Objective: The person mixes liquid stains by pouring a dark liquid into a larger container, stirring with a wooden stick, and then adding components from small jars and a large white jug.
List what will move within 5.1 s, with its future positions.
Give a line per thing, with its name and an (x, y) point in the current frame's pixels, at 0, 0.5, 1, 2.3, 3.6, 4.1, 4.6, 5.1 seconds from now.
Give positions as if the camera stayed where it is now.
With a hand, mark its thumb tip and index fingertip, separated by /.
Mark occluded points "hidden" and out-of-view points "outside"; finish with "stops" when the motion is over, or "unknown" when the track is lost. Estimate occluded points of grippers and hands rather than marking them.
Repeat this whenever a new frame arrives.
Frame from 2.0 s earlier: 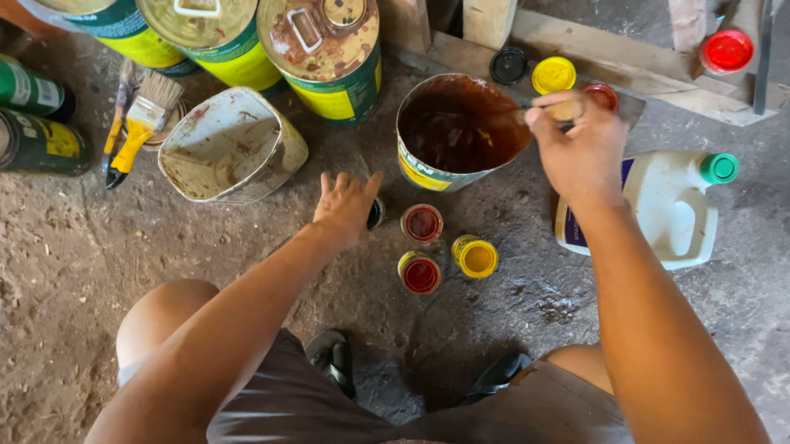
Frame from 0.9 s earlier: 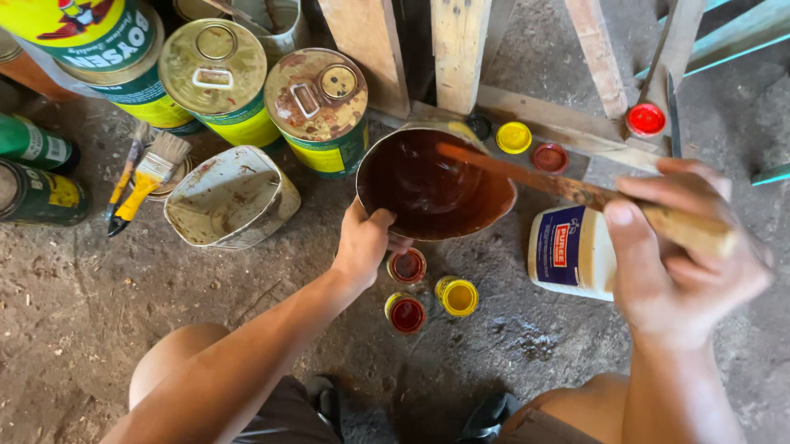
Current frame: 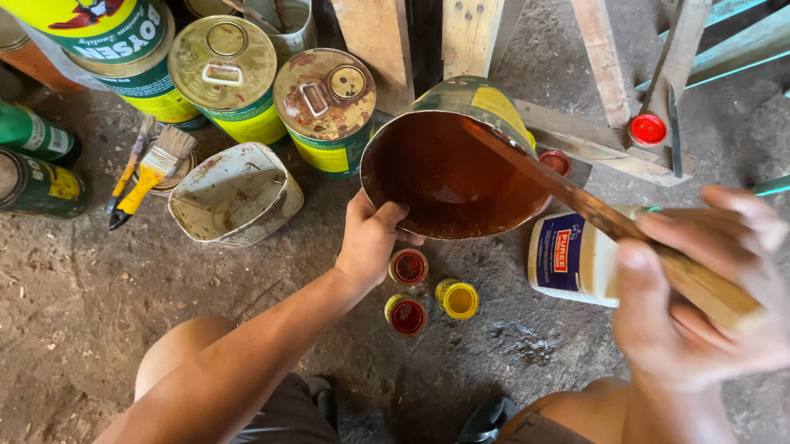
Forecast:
open green and yellow paint can: (454, 163) (452, 172) (441, 178) (371, 169) stops
wooden stirring stick: (607, 220) (533, 184) (475, 190) (484, 202) stops
left hand: (401, 205)/(410, 182) (408, 204)/(405, 173) (407, 204)/(389, 179) (406, 187)/(363, 164) (462, 190)/(436, 140) unknown
right hand: (627, 244)/(649, 235) (523, 189)/(529, 178) (487, 194)/(490, 183) (556, 196)/(575, 158) (438, 272)/(443, 253) (412, 322)/(411, 310) (399, 308)/(402, 289) (420, 287)/(427, 274)

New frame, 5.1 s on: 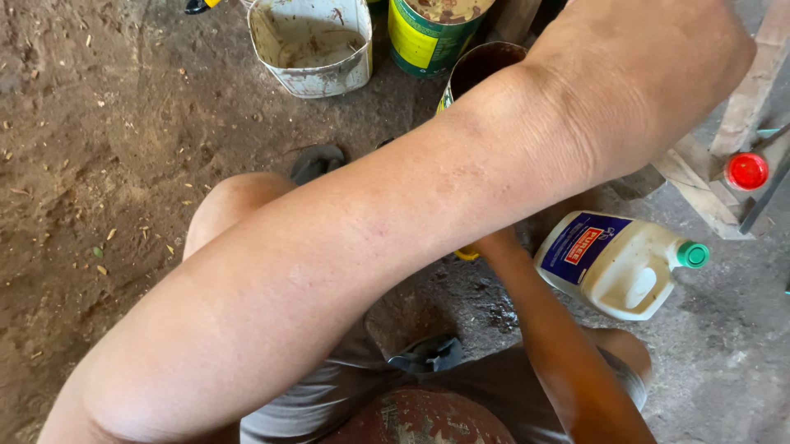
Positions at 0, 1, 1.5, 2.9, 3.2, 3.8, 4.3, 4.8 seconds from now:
small jar of red-brown tint: (580, 202) (580, 202) (580, 202) (580, 202) (580, 202) (580, 202) (541, 206) (387, 123)
small lid with red-brown underside: (583, 201) (583, 201) (583, 201) (583, 201) (583, 201) (583, 201) (543, 205) (383, 124)
small lid with bright red underside: (746, 170) (746, 170) (746, 170) (746, 170) (734, 146) outside (651, 248) (571, 273)
left hand: (675, 65)/(688, 60) (658, 82)/(682, 48) (634, 115)/(669, 64) (626, 176)/(647, 117) (634, 195)/(653, 140) (514, 225)/(523, 191) (512, 217)/(549, 173) (382, 167)/(410, 80)
right hand: (459, 209)/(470, 202) (434, 194)/(446, 184) (530, 188)/(552, 180) (737, 165)/outside (703, 166)/(765, 116) (757, 168)/outside (623, 262)/(668, 214) (530, 278)/(580, 238)

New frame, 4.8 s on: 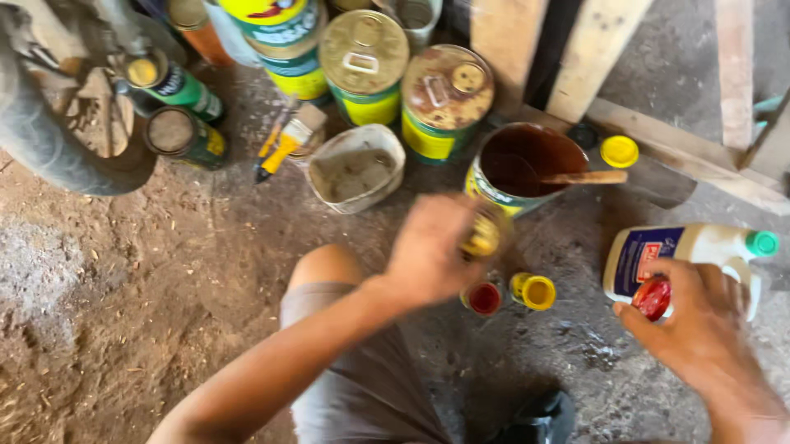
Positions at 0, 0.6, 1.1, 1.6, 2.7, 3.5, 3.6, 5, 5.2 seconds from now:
small jar of red-brown tint: (484, 234) (386, 201) (347, 187) stops
small jar of red tint: (483, 297) (483, 297) (483, 297) (488, 299) (471, 311) (489, 304) (481, 295) (376, 158) (374, 173)
small lid with red-brown underside: (481, 236) (386, 201) (348, 187) stops
small lid with bright red underside: (652, 297) (531, 291) (488, 297) (487, 308) (476, 311) (495, 304) hidden hidden (375, 172)
small lid with yellow underside: (618, 152) (618, 152) (618, 152) (618, 152) (618, 152) (618, 152) (618, 152) (603, 281) (566, 298)
left hand: (475, 258)/(485, 199) (354, 171)/(367, 157) (362, 168)/(363, 142) (475, 317)/(476, 281) (479, 310)/(464, 303) (484, 305)/(491, 284) (483, 305)/(491, 286) (389, 162)/(364, 152) (423, 179)/(409, 153)
right hand: (618, 311)/(648, 267) (503, 292)/(535, 276) (474, 309)/(497, 294) (491, 316)/(503, 324) (475, 316)/(482, 330) (617, 218)/(636, 218) (634, 185)/(668, 167) (591, 284)/(624, 279) (555, 304)/(586, 294)

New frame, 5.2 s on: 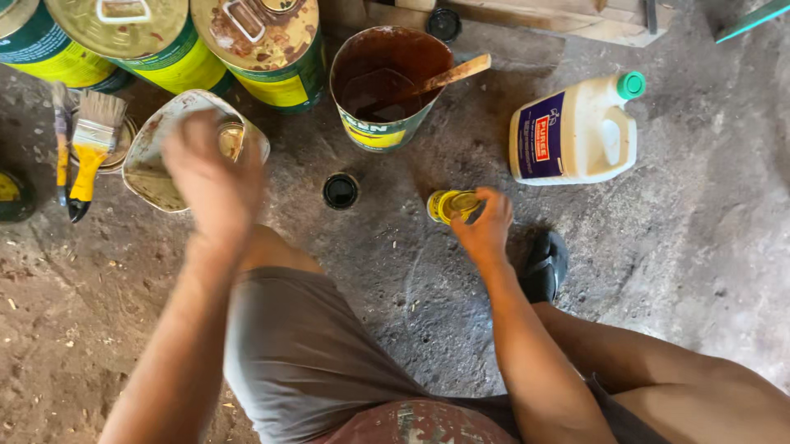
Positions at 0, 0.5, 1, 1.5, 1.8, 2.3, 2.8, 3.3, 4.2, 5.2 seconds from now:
small jar of yellow tint: (447, 206) (448, 202) (446, 211) (446, 214) (451, 215) (342, 197) (120, 178) (111, 203) stops
small jar of black tint: (341, 190) (341, 190) (341, 190) (341, 190) (341, 190) (341, 190) (341, 190) (341, 190) hidden (330, 206)
small lid with yellow underside: (464, 203) (453, 200) (449, 211) (447, 213) (453, 215) (340, 198) (113, 177) (106, 202) stops
small lid with black underside: (443, 23) (443, 23) (443, 23) (443, 23) (443, 23) (443, 23) (443, 23) (443, 23) (510, 72) (327, 203)
left hand: (260, 140)/(224, 113) (447, 211)/(424, 188) (447, 210)/(425, 214) (453, 213)/(434, 215) (444, 218)/(450, 181) (353, 217)/(311, 155) (156, 180)/(67, 117) (275, 158)/(214, 111) (304, 170)/(280, 142) (315, 200)/(288, 189)
right hand: (457, 213)/(480, 193) (455, 215)/(486, 195) (451, 214)/(483, 200) (453, 213)/(487, 194) (455, 209)/(485, 184) (479, 174)/(505, 158) (530, 119)/(558, 80) (460, 77)/(480, 15) (489, 75)/(509, 48) (344, 208)/(365, 192)

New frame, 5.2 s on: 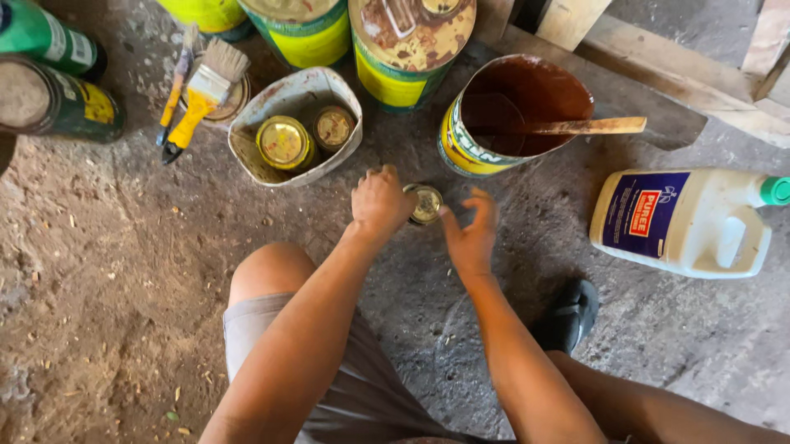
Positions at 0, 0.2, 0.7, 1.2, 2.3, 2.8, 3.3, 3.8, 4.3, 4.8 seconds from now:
white plastic jug with blue label: (683, 222) (683, 222) (683, 222) (683, 222) (683, 222) (646, 202) (614, 222) (647, 249) stops
green screw cap: (776, 190) (776, 190) (776, 190) (776, 190) (776, 190) (694, 157) (601, 176) hidden hidden hidden
small jar of black tint: (423, 205) (422, 204) (416, 202) (420, 202) (324, 106) (318, 138) stops
small lid with black underside: (425, 202) (424, 202) (416, 201) (421, 201) (326, 103) (317, 135) stops
left hand: (414, 195)/(390, 178) (422, 203)/(393, 190) (408, 202)/(387, 180) (417, 223)/(409, 173) (344, 116)/(306, 54) (604, 226)/(638, 175) (656, 209)/(706, 168) (620, 232)/(648, 186) (621, 198)/(641, 164) (608, 207)/(623, 185)
right hand: (439, 212)/(465, 202) (435, 205)/(464, 193) (424, 202)/(452, 181) (448, 219)/(470, 194) outside (670, 188)/(654, 209) (626, 186)/(592, 216) (684, 196)/(620, 232) (692, 202)/(621, 230) (695, 196)/(627, 232)

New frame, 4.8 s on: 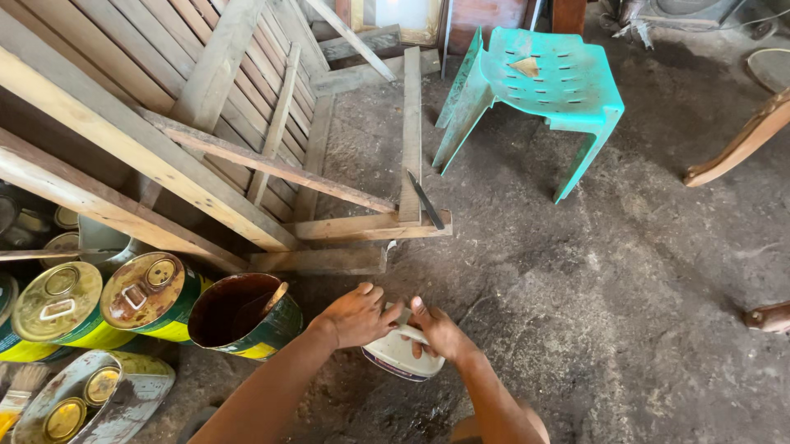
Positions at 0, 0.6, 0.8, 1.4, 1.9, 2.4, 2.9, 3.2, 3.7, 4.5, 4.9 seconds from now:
white plastic jug with blue label: (402, 349) (401, 347) (401, 348) (403, 345) (399, 341) (385, 352) (353, 366) (351, 360) (361, 348) (376, 332) (381, 331)
green screw cap: hidden hidden hidden (382, 325) (381, 322) (306, 296) (200, 260) hidden hidden hidden hidden
left hand: (385, 328)/(389, 306) (398, 320)/(405, 288) (395, 324)/(396, 293) (386, 342)/(397, 297) (373, 327)/(395, 292) (363, 312)/(339, 297) (214, 261)/(144, 235) (217, 259)/(153, 219) (192, 255)/(163, 237) (193, 256)/(168, 237) (186, 262)/(166, 243)
right hand: (415, 296)/(408, 340) (415, 299)/(407, 336) (416, 300)/(407, 340) (417, 302)/(408, 343) (399, 323)/(411, 341) (383, 349)/(394, 336) (337, 338)/(355, 336) (324, 323)/(346, 320) (310, 308)/(319, 298) (331, 296)/(336, 291) (341, 290)/(346, 291)

